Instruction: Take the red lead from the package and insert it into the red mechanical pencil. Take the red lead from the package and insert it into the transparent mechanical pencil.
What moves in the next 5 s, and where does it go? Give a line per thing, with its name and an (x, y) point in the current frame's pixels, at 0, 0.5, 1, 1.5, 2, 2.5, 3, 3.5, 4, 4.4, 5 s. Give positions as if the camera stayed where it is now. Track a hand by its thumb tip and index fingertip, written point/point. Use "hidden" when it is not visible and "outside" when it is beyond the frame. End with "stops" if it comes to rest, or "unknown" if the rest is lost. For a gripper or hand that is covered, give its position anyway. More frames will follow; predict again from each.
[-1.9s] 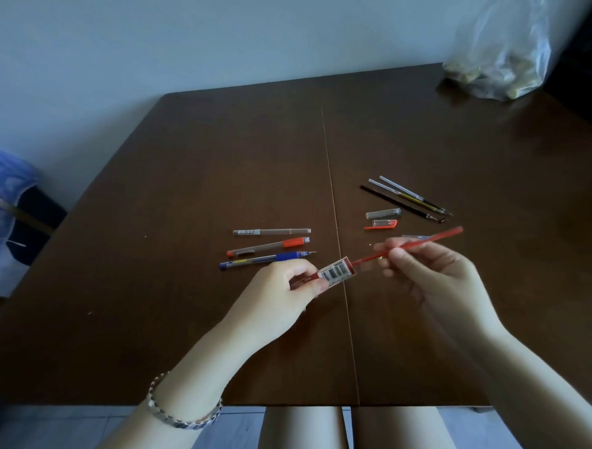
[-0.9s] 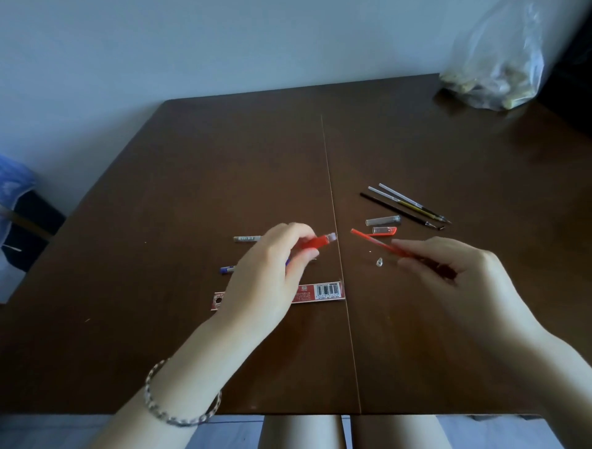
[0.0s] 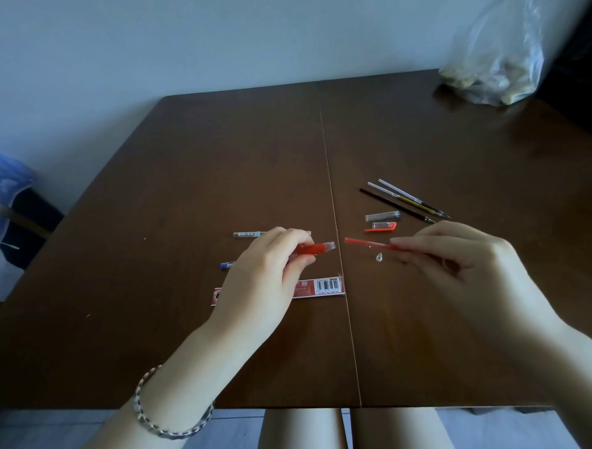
red refill package with barcode: (296, 289) (296, 289) (296, 289) (296, 289) (296, 289) (296, 289) (296, 289) (275, 290) (308, 279) (299, 276) (334, 266)
red ink refill: (398, 247) (387, 253) (374, 264) hidden hidden hidden hidden hidden hidden hidden hidden
pen with red grip: (296, 251) (300, 255) (309, 273) (315, 276) (321, 278) (267, 254) (264, 238) (265, 245) stops
left hand: (312, 257)/(313, 238) (317, 265)/(319, 248) (346, 273)/(350, 261) unknown
right hand: (401, 252)/(385, 238) (397, 251)/(376, 245) (367, 274)/(363, 231) (364, 267)/(358, 249) (360, 263)/(363, 280) (414, 261)/(413, 264) (461, 232)/(451, 220) (325, 271)/(327, 254) (368, 265)/(366, 261) (355, 266)/(345, 257) (397, 254)/(394, 252)

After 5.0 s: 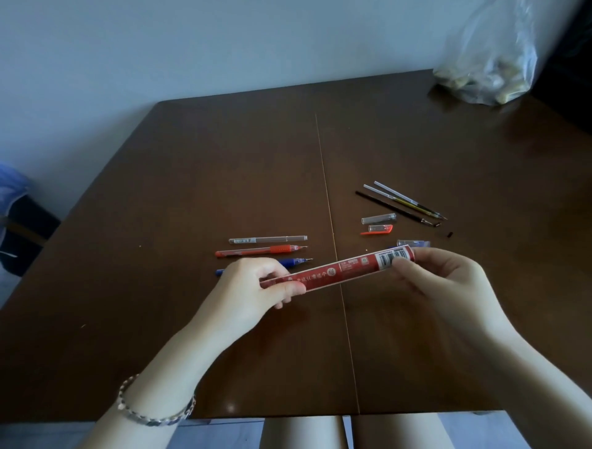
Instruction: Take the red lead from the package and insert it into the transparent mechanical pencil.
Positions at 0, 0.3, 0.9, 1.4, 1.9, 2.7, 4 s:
red refill package with barcode: (328, 272) (327, 268) (304, 272) (321, 281) (287, 299) (312, 293) (312, 293)
red ink refill: hidden hidden hidden hidden (421, 251) (360, 262) (419, 210)
transparent pen: (268, 240) (268, 240) (268, 240) (268, 240) (268, 240) (268, 240) (315, 259)
left hand: (306, 280)/(298, 284) (298, 262)/(285, 283) (275, 256)/(276, 245) (283, 283)/(298, 284) (261, 284)/(262, 286) (333, 266)/(337, 258) (325, 254)/(337, 244)
right hand: (392, 258)/(390, 256) (392, 260)/(389, 258) (378, 268)/(375, 266) (400, 264)/(380, 271) (477, 219)/(458, 227) (374, 260)/(363, 242) (418, 208)/(411, 201)

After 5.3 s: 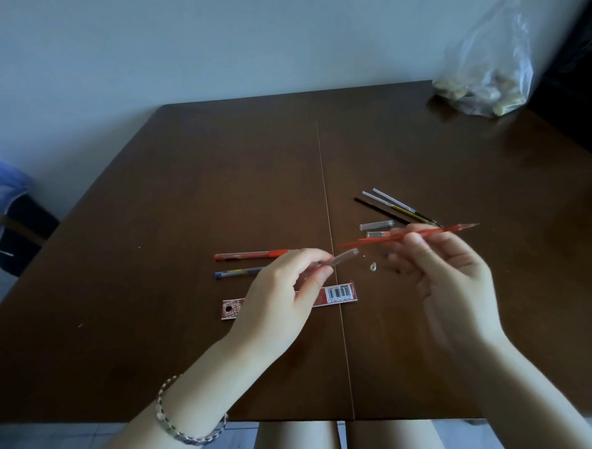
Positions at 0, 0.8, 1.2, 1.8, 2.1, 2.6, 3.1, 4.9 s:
red ink refill: (409, 235) (413, 234) (345, 250) hidden hidden hidden hidden hidden
transparent pen: (322, 267) (309, 268) (316, 267) (327, 271) (307, 270) (311, 271) (311, 269) hidden
small clear pen tip cone: (373, 267) (373, 267) (373, 267) (373, 267) (373, 267) (373, 267) (359, 247) hidden
left hand: (329, 267)/(336, 256) (318, 270)/(324, 256) (330, 266)/(337, 256) (335, 273)/(341, 260) (318, 268)/(321, 257) stops
right hand: (409, 239)/(398, 233) (411, 238)/(402, 231) (377, 255)/(360, 241) (360, 259)/(348, 260) (411, 257)/(403, 243) (390, 263)/(383, 256) (360, 248)/(354, 243) (366, 275)/(364, 276)

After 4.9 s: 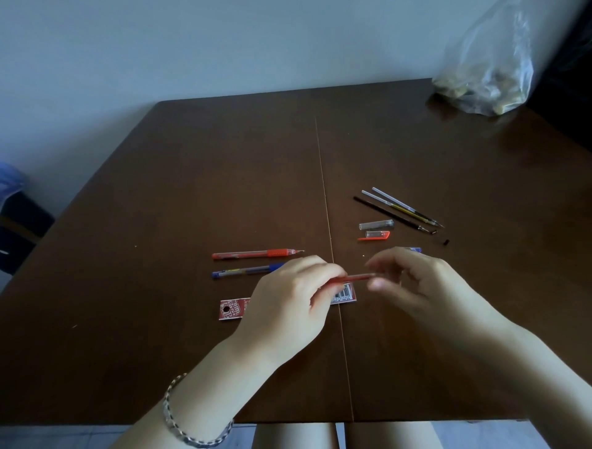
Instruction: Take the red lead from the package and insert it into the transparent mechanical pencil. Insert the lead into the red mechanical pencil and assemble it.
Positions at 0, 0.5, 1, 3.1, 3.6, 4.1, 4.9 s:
pen with red grip: (257, 254) (257, 254) (257, 254) (257, 254) (257, 254) (270, 252) (341, 281)
transparent pen: hidden (333, 282) (344, 271) hidden (268, 225) (261, 234) (261, 234)
clear pen cap: (376, 224) (376, 224) (376, 224) hidden (299, 222) (288, 229) (288, 229)
small clear pen tip cone: hidden (373, 279) (384, 255) hidden hidden hidden hidden
right hand: (366, 276)/(364, 276) (364, 279)/(365, 281) (393, 259)/(368, 253) unknown

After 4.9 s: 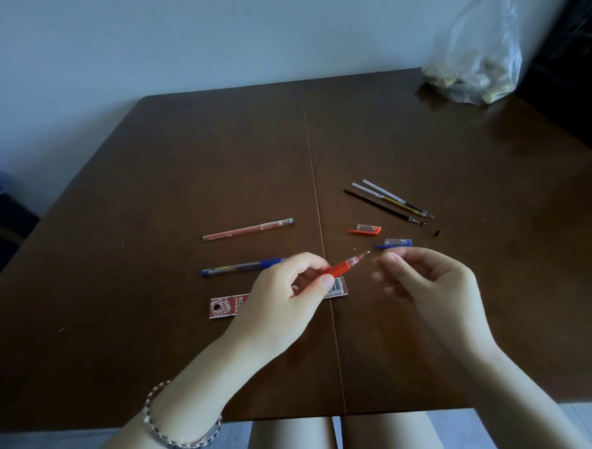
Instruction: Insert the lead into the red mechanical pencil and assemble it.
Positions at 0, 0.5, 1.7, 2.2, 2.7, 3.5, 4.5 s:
pen with red grip: (324, 276) (322, 288) (317, 295) (313, 293) (315, 289) (328, 271) (281, 232)
metal pen tip cone: (382, 254) (371, 264) (366, 270) (362, 266) (362, 264) (372, 251) (321, 214)
left hand: (334, 272)/(342, 271) (337, 280)/(346, 278) (347, 285)/(346, 273) unknown
right hand: (384, 255)/(378, 255) (377, 261)/(368, 259) (376, 271)/(357, 271) (372, 277)/(354, 274) (376, 266)/(351, 269) (374, 244)/(350, 249) (348, 221)/(348, 208)

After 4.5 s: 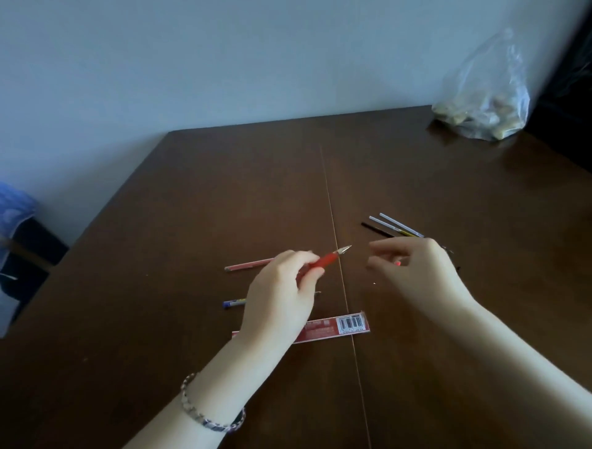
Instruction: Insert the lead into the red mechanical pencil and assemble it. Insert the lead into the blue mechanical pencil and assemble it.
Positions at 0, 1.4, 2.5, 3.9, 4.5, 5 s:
pen with red grip: (307, 269) (330, 290) (266, 271) stops
pen with blue grip: (240, 303) (240, 303) (321, 287) (342, 300) (340, 298) (340, 293)
red pen cap: (397, 263) (379, 286) (297, 267) stops
metal pen tip cone: (343, 250) (367, 287) hidden hidden hidden hidden
metal pen tip cone: hidden hidden hidden (390, 292) (381, 294) (379, 282)
left hand: (324, 265)/(322, 250) (338, 288)/(347, 276) (331, 285)/(334, 268) (359, 299)/(364, 284) (363, 296)/(365, 285) (360, 293)/(361, 278)
right hand: (369, 257)/(368, 243) (370, 288)/(355, 269) (424, 287)/(419, 285) (374, 297)/(373, 295) (374, 290)/(372, 294) (372, 281)/(368, 278)

